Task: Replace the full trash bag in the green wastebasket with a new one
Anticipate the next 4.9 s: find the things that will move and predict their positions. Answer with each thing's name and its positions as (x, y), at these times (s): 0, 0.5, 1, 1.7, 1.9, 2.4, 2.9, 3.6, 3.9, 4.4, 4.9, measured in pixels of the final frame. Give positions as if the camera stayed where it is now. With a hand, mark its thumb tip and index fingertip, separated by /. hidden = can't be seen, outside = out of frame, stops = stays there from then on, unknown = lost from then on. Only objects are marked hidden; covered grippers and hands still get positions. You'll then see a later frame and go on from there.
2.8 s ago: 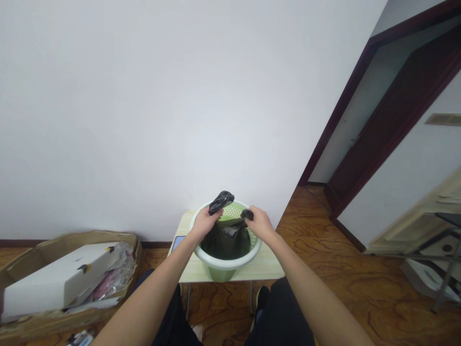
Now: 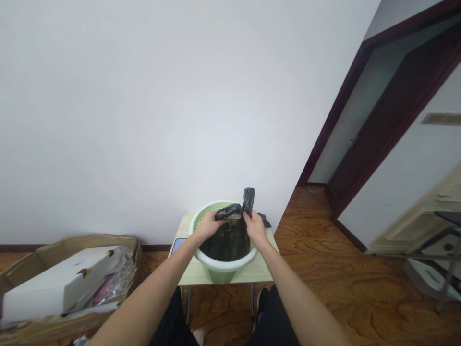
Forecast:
black trash bag: (227, 240) (226, 242) (223, 244) (221, 247) (224, 244) stops
right hand: (243, 212)/(242, 217) (245, 212)/(242, 217) (236, 220)/(231, 219) (229, 221)/(226, 223) (232, 216)/(234, 212) (240, 213)/(242, 206) (234, 224)/(229, 223) (235, 219)/(230, 212) (234, 218)/(229, 213) (235, 219)/(229, 215) (233, 223)/(227, 213)

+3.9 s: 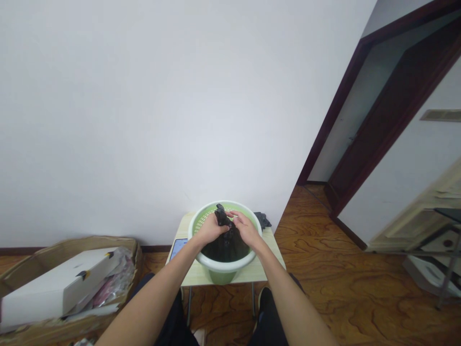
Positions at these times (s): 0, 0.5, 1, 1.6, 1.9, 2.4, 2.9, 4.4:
left hand: (228, 228)/(233, 217) (225, 225)/(229, 220) (222, 224)/(225, 221) (227, 223)/(227, 216) (225, 216)/(226, 212) (215, 219)/(217, 218) (209, 222)/(211, 222) (206, 221)/(206, 223)
right hand: (234, 217)/(229, 213) (235, 218)/(229, 215) (232, 223)/(226, 212) (234, 218)/(229, 215) (235, 214)/(230, 213) (241, 215)/(236, 213) (246, 216)/(241, 216) (251, 217)/(247, 217)

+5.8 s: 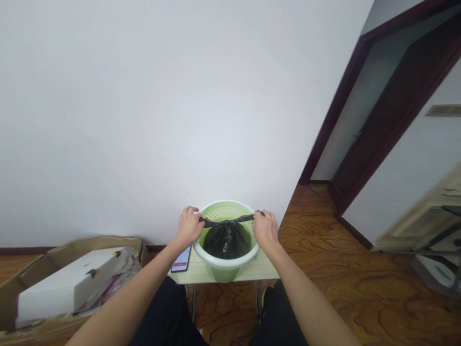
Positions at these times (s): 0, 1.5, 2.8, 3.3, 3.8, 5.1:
left hand: (201, 222)/(203, 222) (198, 222)/(200, 224) (216, 229)/(215, 220) (222, 225)/(220, 223) (228, 214)/(227, 215) (229, 219)/(226, 227)
right hand: (259, 218)/(255, 218) (262, 219)/(260, 220) (248, 214)/(258, 198) (238, 218)/(241, 216) (238, 212)/(238, 213) (239, 219)/(239, 216)

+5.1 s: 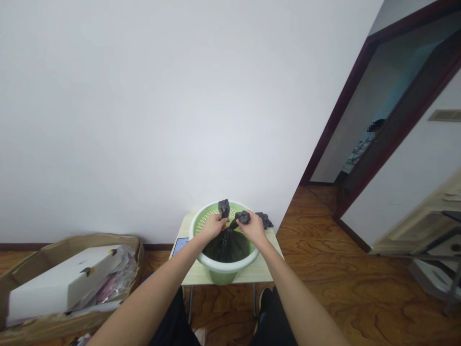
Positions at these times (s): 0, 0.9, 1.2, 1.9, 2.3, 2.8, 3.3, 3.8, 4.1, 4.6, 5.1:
left hand: (228, 219)/(225, 228) (227, 218)/(227, 224) (228, 219)/(226, 220) (229, 216)/(228, 226) (233, 231)/(235, 231) (237, 223)/(232, 229) (232, 215)/(233, 224) (227, 210)/(236, 222) (229, 211)/(235, 215) (230, 215)/(231, 216) (229, 213)/(230, 215)
right hand: (238, 220)/(239, 217) (243, 220)/(242, 211) (241, 220)/(239, 212) (237, 220)/(237, 221) (234, 225)/(231, 221) (234, 225)/(226, 219) (238, 214)/(237, 207) (232, 209)/(233, 207) (230, 199)/(231, 201) (232, 200)/(231, 199) (234, 209)/(232, 207)

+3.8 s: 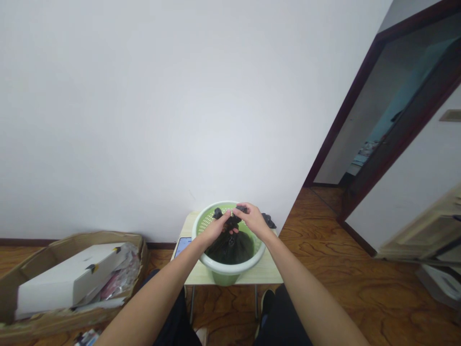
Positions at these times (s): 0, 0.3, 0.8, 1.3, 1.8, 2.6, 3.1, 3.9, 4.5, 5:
left hand: (230, 210)/(238, 222) (232, 212)/(237, 216) (233, 215)/(234, 217) (232, 214)/(233, 215) (234, 219)/(233, 217) (233, 226)/(233, 221) (232, 226)/(233, 221) (225, 224)/(228, 226) stops
right hand: (235, 210)/(236, 208) (233, 199)/(234, 201) (235, 200)/(235, 200) (238, 209)/(235, 207) (242, 232)/(244, 238) (238, 223)/(230, 218) (236, 225)/(229, 216) (234, 227)/(232, 219) (236, 224)/(234, 219) (232, 226)/(229, 226)

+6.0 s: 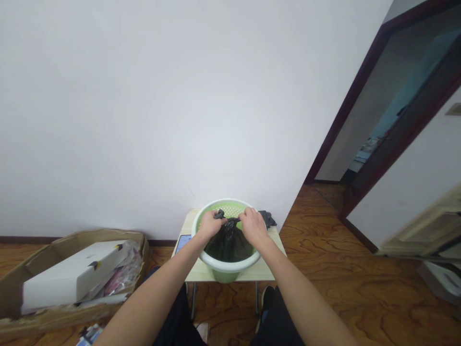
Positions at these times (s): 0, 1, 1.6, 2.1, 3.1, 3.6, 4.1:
left hand: (226, 220)/(222, 221) (220, 217)/(219, 218) (226, 210)/(225, 215) (228, 210)/(228, 215) (221, 218)/(217, 211) (222, 217)/(221, 222) (232, 205)/(229, 208)
right hand: (245, 220)/(242, 220) (246, 225)/(242, 226) (246, 219)/(241, 216) (280, 242)/(275, 238) (263, 262)/(269, 245) (253, 264)/(253, 246) (253, 258)/(253, 241)

